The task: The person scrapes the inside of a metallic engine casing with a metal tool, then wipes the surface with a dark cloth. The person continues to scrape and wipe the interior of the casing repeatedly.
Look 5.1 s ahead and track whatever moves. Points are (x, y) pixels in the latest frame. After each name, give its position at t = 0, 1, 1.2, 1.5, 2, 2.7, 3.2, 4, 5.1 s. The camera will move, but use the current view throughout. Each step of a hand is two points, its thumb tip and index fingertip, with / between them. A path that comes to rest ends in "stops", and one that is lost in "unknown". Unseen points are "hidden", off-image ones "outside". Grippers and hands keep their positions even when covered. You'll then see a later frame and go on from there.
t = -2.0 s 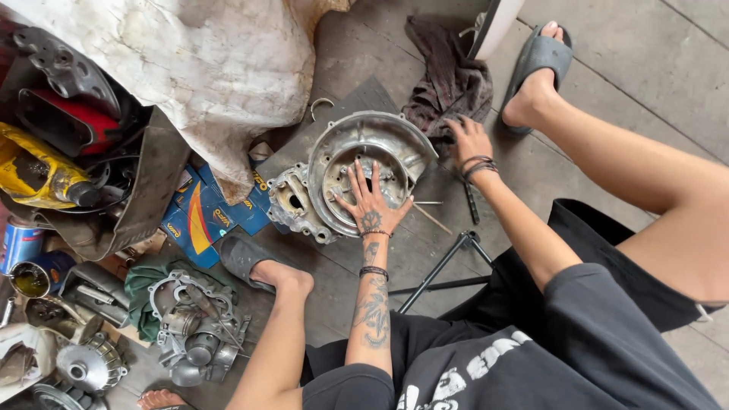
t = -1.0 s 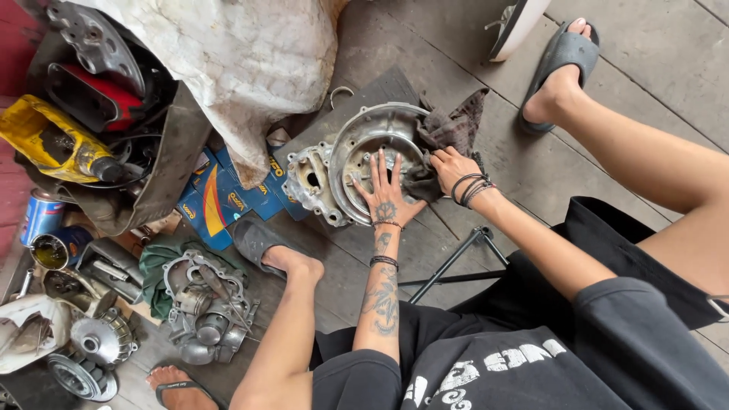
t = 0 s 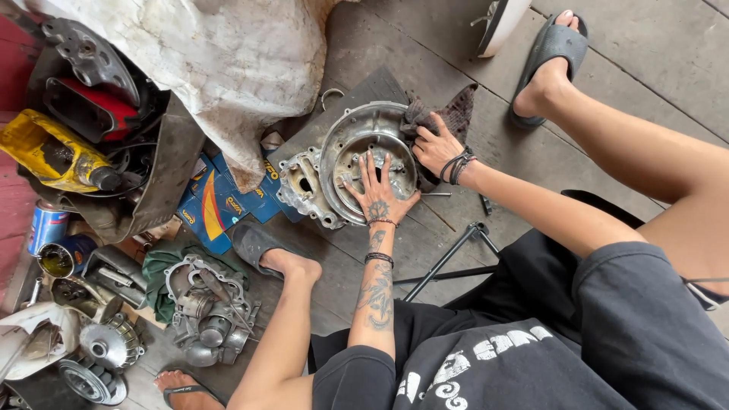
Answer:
right hand: (421, 148)/(420, 148) (431, 154)/(428, 150) (432, 158)/(430, 156) (435, 160)/(421, 149) (431, 163)/(423, 152) (436, 153)/(436, 154) (422, 144)/(415, 142) (437, 179)/(425, 164) (431, 183)/(419, 163)

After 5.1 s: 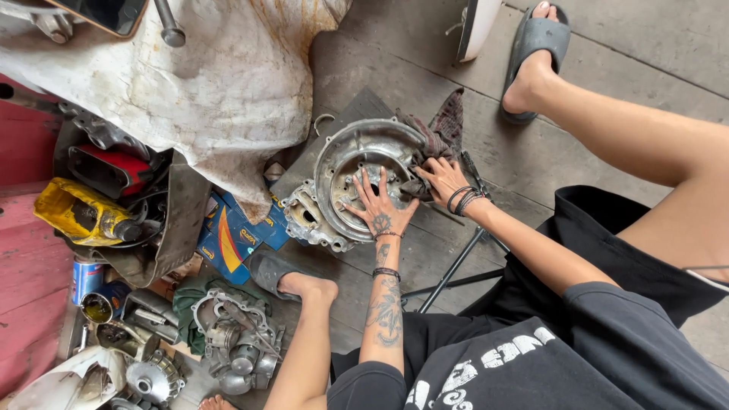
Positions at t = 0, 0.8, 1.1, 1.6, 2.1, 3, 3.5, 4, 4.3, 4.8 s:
dark cloth rag: (440, 139) (435, 122) (443, 132) (427, 125) (431, 121) (449, 109) stops
flat metal scraping tool: (472, 173) (472, 173) (472, 173) (472, 173) (473, 165) (474, 157) (437, 168) (425, 156) (436, 143) (424, 158)
right hand: (434, 189)/(419, 170) (427, 152)/(430, 133) (448, 170)/(454, 167) (430, 131)/(423, 120) (431, 149)/(436, 142) (481, 169)/(491, 164) (454, 178)/(462, 175) (440, 163)/(449, 168) (452, 150)/(460, 152) (436, 164)/(438, 182)

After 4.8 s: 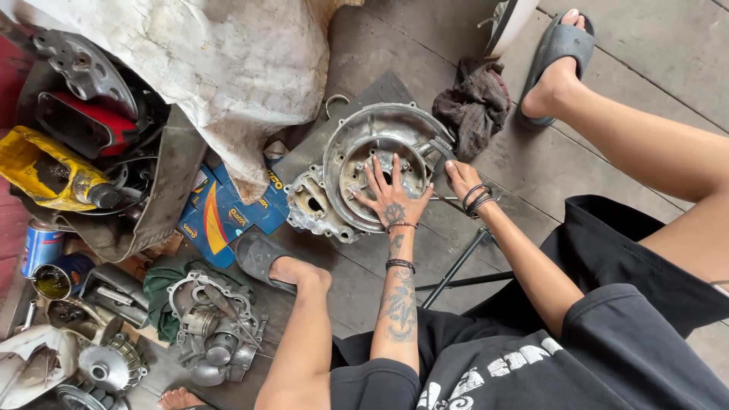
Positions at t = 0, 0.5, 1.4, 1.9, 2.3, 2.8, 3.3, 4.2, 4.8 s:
flat metal scraping tool: (444, 151) (442, 147) (446, 143) (443, 140) (447, 154) (446, 161) (441, 166) (438, 156) (453, 149)
right hand: (447, 161)/(446, 179) (446, 149)/(443, 165) (451, 153)/(450, 170) (446, 145)/(446, 163) (453, 159)/(455, 176) (453, 164)/(453, 175) (447, 169)/(452, 185) (440, 160)/(451, 174) (455, 153)/(461, 169)

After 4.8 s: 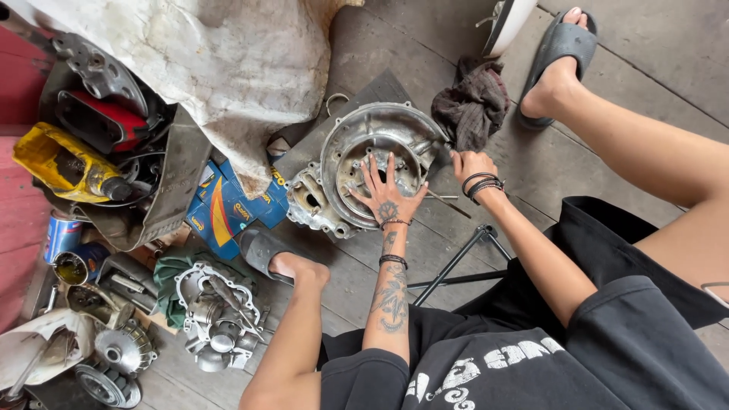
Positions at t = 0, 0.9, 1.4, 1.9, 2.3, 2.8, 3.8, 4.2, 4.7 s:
flat metal scraping tool: (445, 149) (437, 161) (441, 144) (434, 144) (434, 153) (436, 145) (437, 150) (431, 149) (429, 138)
right hand: (453, 153)/(459, 169) (440, 166)/(440, 179) (445, 147)/(451, 159) (436, 151)/(436, 158) (438, 158)/(443, 173) (438, 150)/(441, 171) (443, 152)/(447, 169) (435, 152)/(438, 170) (433, 142)/(435, 163)

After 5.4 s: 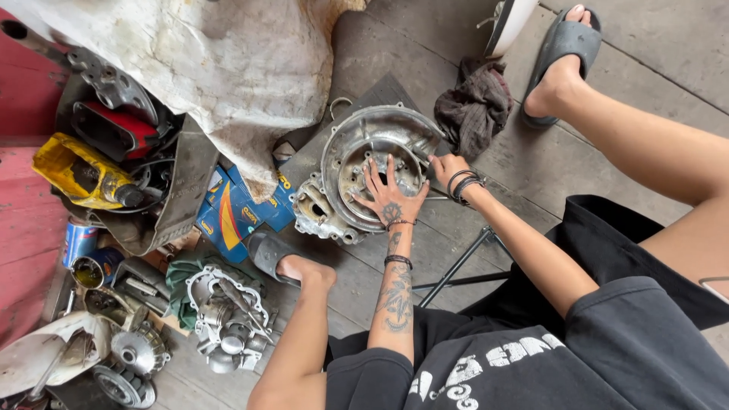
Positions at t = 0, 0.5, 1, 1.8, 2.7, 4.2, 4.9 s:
silver metal engine casing: (367, 172) (368, 168) (375, 170) (375, 165) (380, 157) stops
flat metal scraping tool: (426, 156) (457, 158) (478, 163) (461, 163) (391, 223) (390, 219) (380, 222)
left hand: (431, 181)/(390, 156) (426, 192)/(395, 159) (376, 221)/(369, 209) (375, 223)/(356, 218) (376, 214)/(374, 213) stops
right hand: (430, 158)/(434, 172) (462, 179)/(464, 164) (480, 160)/(474, 155) (462, 169)/(466, 161) (417, 233)/(409, 225) (409, 223)/(402, 215) (394, 230)/(387, 220)

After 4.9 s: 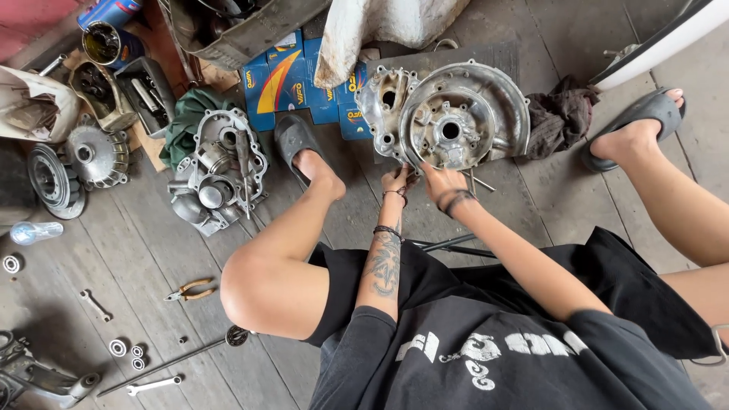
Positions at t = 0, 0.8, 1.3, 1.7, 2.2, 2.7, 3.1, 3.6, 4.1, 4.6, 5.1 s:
flat metal scraping tool: (418, 166) (417, 159) (530, 101) (475, 91) (486, 72) (485, 72) (496, 86) (505, 101) (495, 118) (526, 144) (485, 152)
left hand: (409, 161)/(407, 167) (407, 163)/(403, 171) (414, 134)/(394, 115) (437, 145)/(416, 110) (433, 144)/(415, 110) (433, 146)/(417, 109) (432, 142)/(417, 107) (440, 130)/(415, 109) (452, 137)/(420, 104) (453, 130)/(415, 107) (420, 132)/(409, 108)
right hand: (427, 180)/(424, 169) (420, 180)/(421, 171) (534, 105)/(538, 99) (474, 95)/(475, 95) (481, 78)/(493, 76) (482, 78)/(494, 74) (497, 91)/(498, 90) (507, 109)/(507, 106) (494, 125)/(492, 121) (525, 153)/(532, 142) (486, 168)/(484, 154)

